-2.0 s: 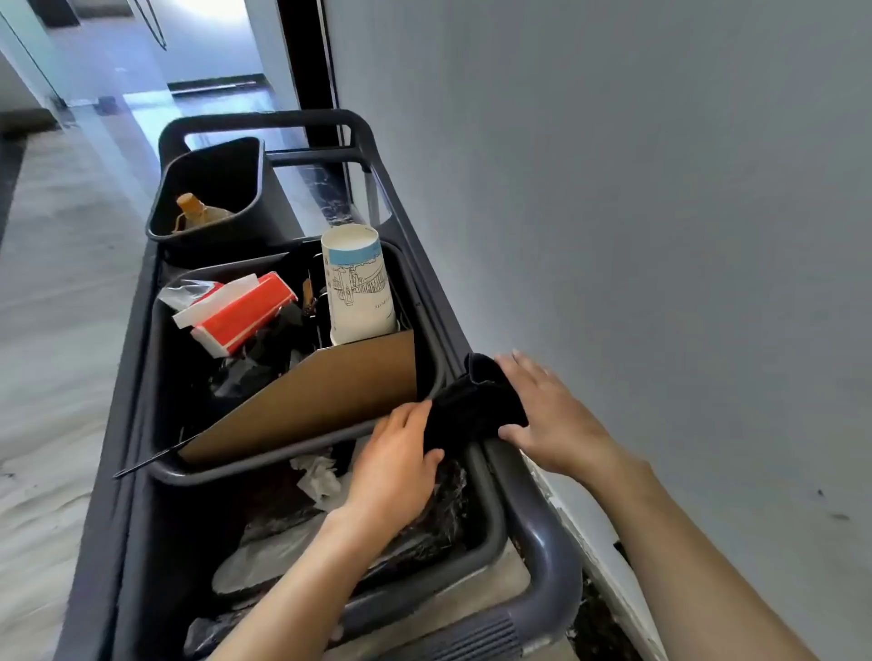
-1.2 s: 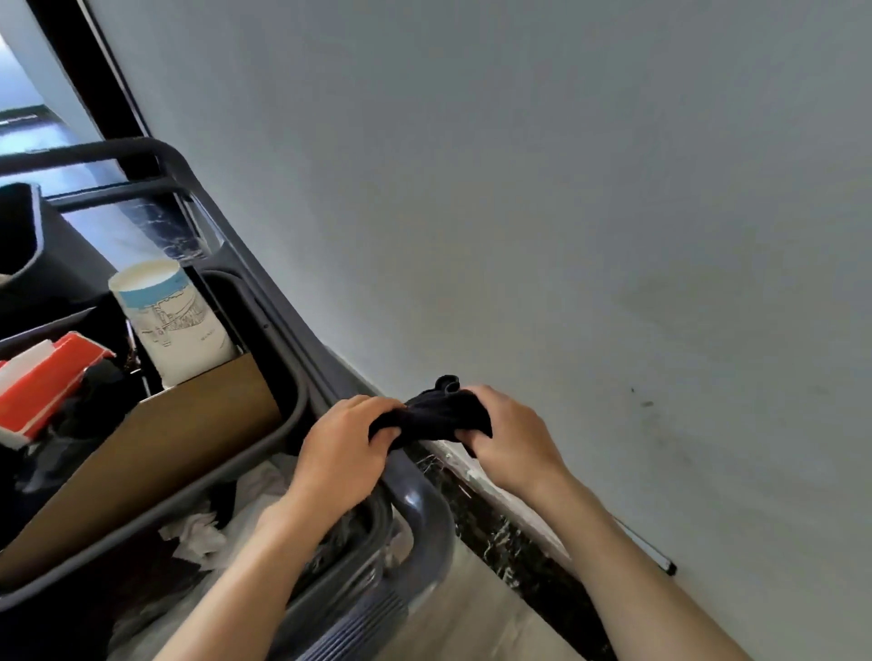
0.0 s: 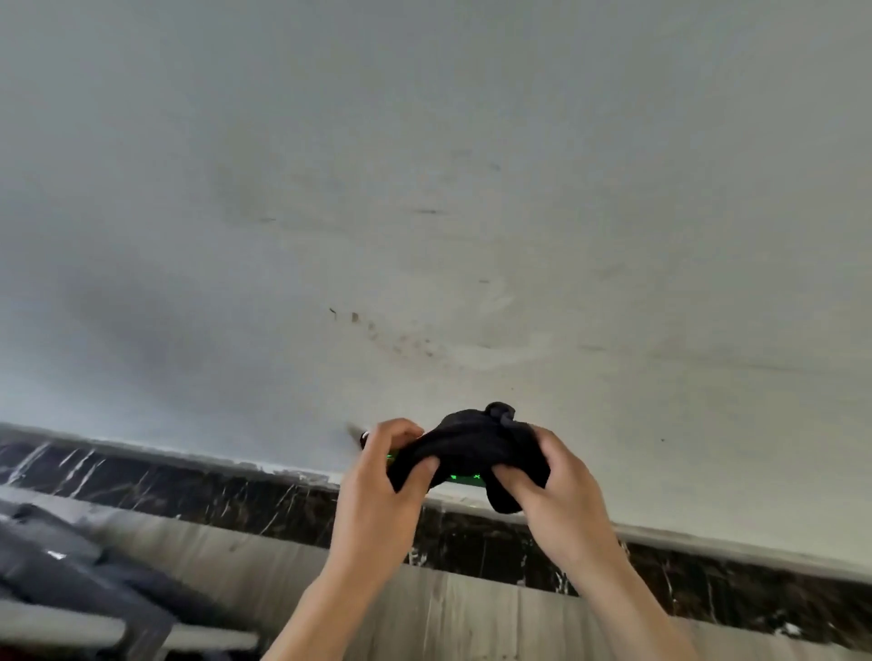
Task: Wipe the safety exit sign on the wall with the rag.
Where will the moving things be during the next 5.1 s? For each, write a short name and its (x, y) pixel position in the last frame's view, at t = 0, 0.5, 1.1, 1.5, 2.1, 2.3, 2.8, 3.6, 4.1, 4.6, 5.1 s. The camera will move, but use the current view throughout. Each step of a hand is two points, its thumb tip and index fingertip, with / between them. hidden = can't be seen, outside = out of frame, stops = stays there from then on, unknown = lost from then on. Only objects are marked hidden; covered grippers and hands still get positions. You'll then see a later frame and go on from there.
black rag: (470, 447) (451, 495) (437, 510) (444, 509) (440, 493) (437, 472) (377, 448) (400, 452) (428, 457) (456, 463) (467, 465)
left hand: (432, 460)/(433, 439) (438, 497)/(438, 490) (398, 477)/(404, 470) (415, 406)/(414, 373) (440, 383)/(459, 370) (439, 381)/(457, 366) (439, 379)/(446, 351) (436, 374)/(446, 352) stops
right hand: (495, 465)/(498, 436) (452, 504)/(456, 478) (444, 512)/(449, 494) (450, 517)/(456, 490) (440, 498)/(456, 473) (425, 483)/(442, 454) (386, 469)/(382, 440) (411, 475)/(411, 445) (438, 475)/(440, 449) (470, 473)/(466, 451) (475, 477)/(477, 453)

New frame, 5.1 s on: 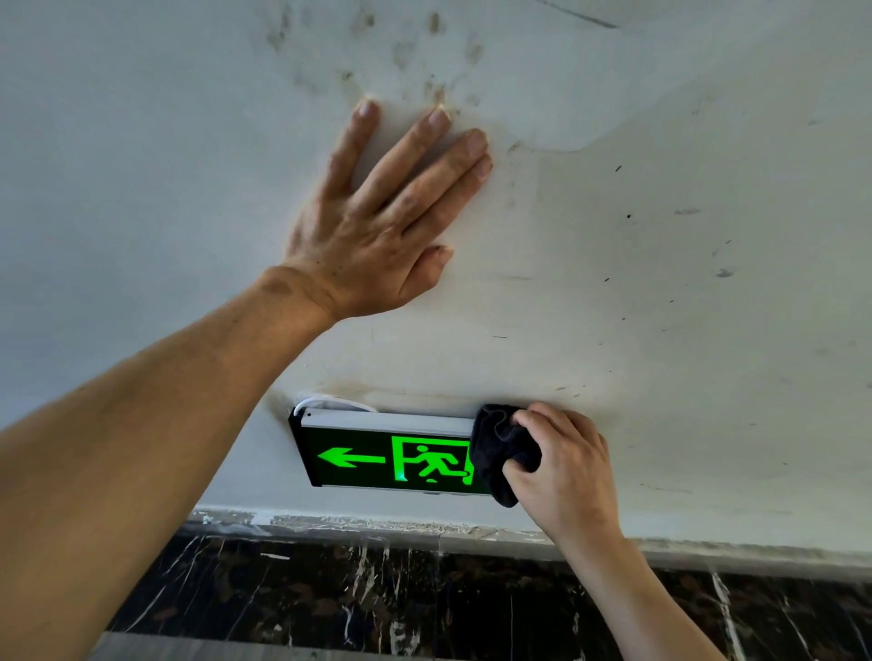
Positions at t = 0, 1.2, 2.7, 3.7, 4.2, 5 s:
black rag: (499, 447) (596, 457) (546, 507) (481, 525) (407, 526) (308, 519)
right hand: (517, 468)/(516, 423) (593, 466)/(617, 430) (548, 501)/(559, 501) (486, 505)/(495, 496) (400, 515)/(411, 496) (305, 520)/(316, 498)

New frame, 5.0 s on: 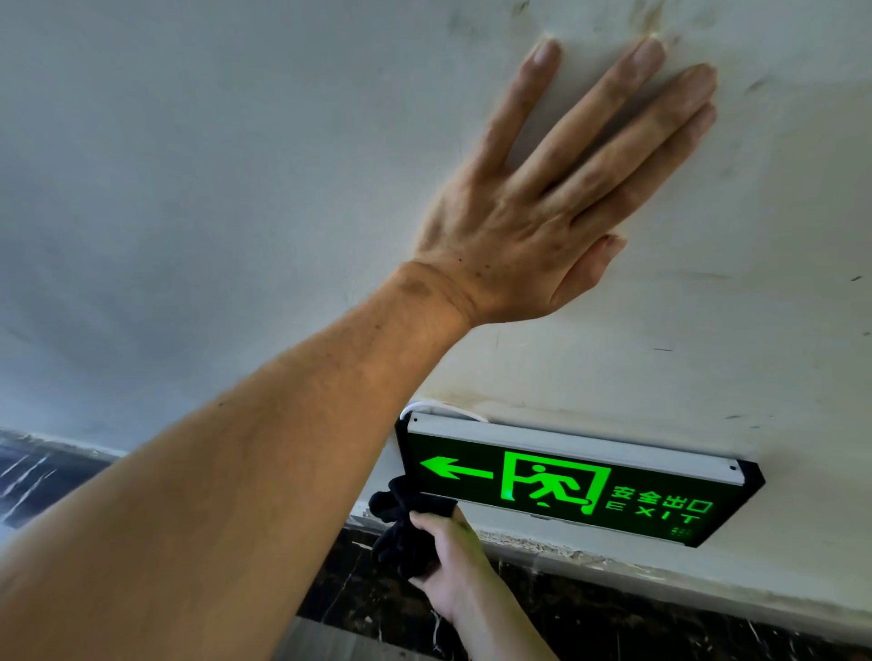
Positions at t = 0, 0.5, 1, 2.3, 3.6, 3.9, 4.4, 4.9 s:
black rag: (407, 527) (446, 564) (752, 559) (493, 484) (429, 499) (489, 510) (617, 533) (668, 546)
right hand: (405, 528)/(414, 505) (431, 579)/(443, 548) (703, 554)/(760, 543) (467, 495)/(493, 462) (424, 492)/(434, 487) (478, 499)/(499, 496) (613, 523)/(636, 521) (664, 536)/(693, 529)

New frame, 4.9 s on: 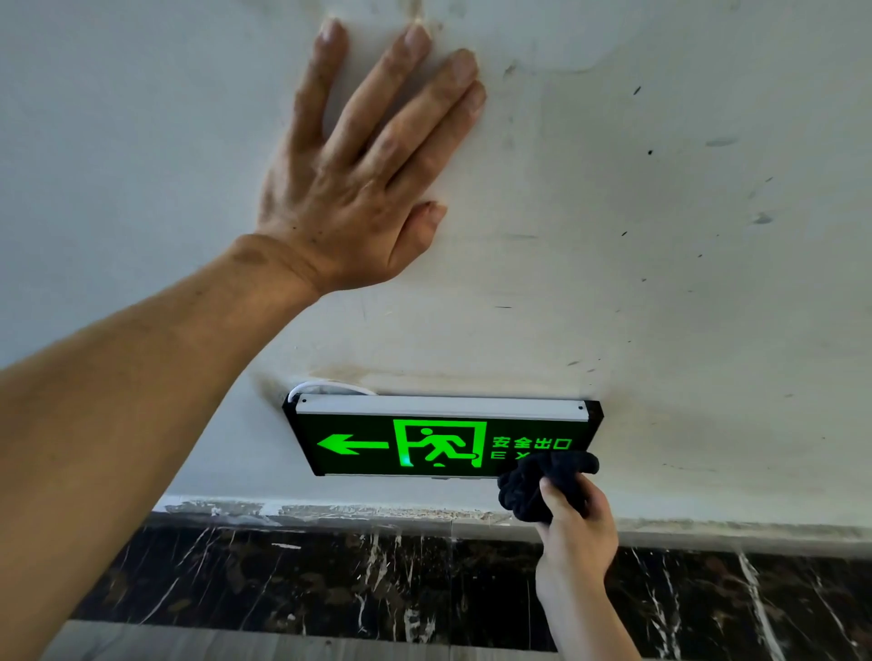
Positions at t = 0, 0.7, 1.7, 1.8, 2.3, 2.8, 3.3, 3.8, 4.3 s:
black rag: (542, 485) (553, 459) (498, 529) (460, 529) (354, 466) (231, 447) (266, 397) (269, 414) (285, 449)
left hand: (432, 175)/(454, 65) (430, 176)/(455, 60) (443, 503)/(485, 480) (427, 518)/(460, 495) (335, 488)/(358, 454) (235, 455)/(224, 429) (270, 424)/(259, 388) (276, 438)/(274, 410) (286, 472)/(297, 449)
right hand: (540, 478)/(560, 467) (548, 463)/(564, 433) (506, 541)/(515, 488) (487, 521)/(475, 477) (407, 273)/(394, 173) (410, 223)/(392, 126) (404, 224)/(391, 125) stops

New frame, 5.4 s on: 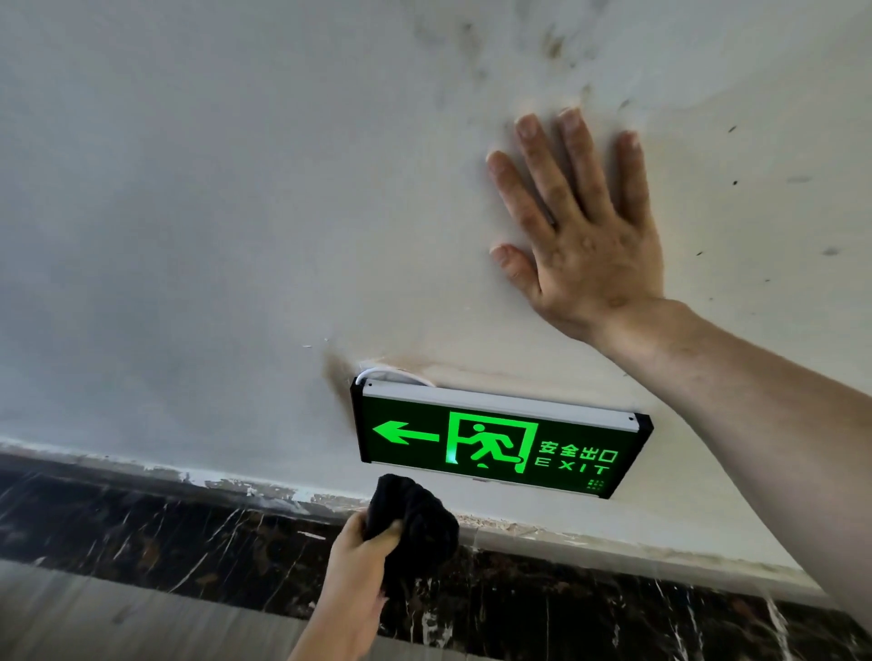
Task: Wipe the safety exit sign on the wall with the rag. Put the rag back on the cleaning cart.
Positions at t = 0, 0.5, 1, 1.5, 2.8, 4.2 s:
black rag: (413, 532) (474, 501) (570, 484) (585, 509) hidden hidden
left hand: (402, 535)/(400, 515) (497, 553)/(471, 459) (544, 536)/(538, 453) (524, 519)/(528, 468) unknown
right hand: (500, 235)/(507, 140) (546, 298)/(547, 190) (634, 557)/(631, 419) (657, 503)/(652, 468) unknown

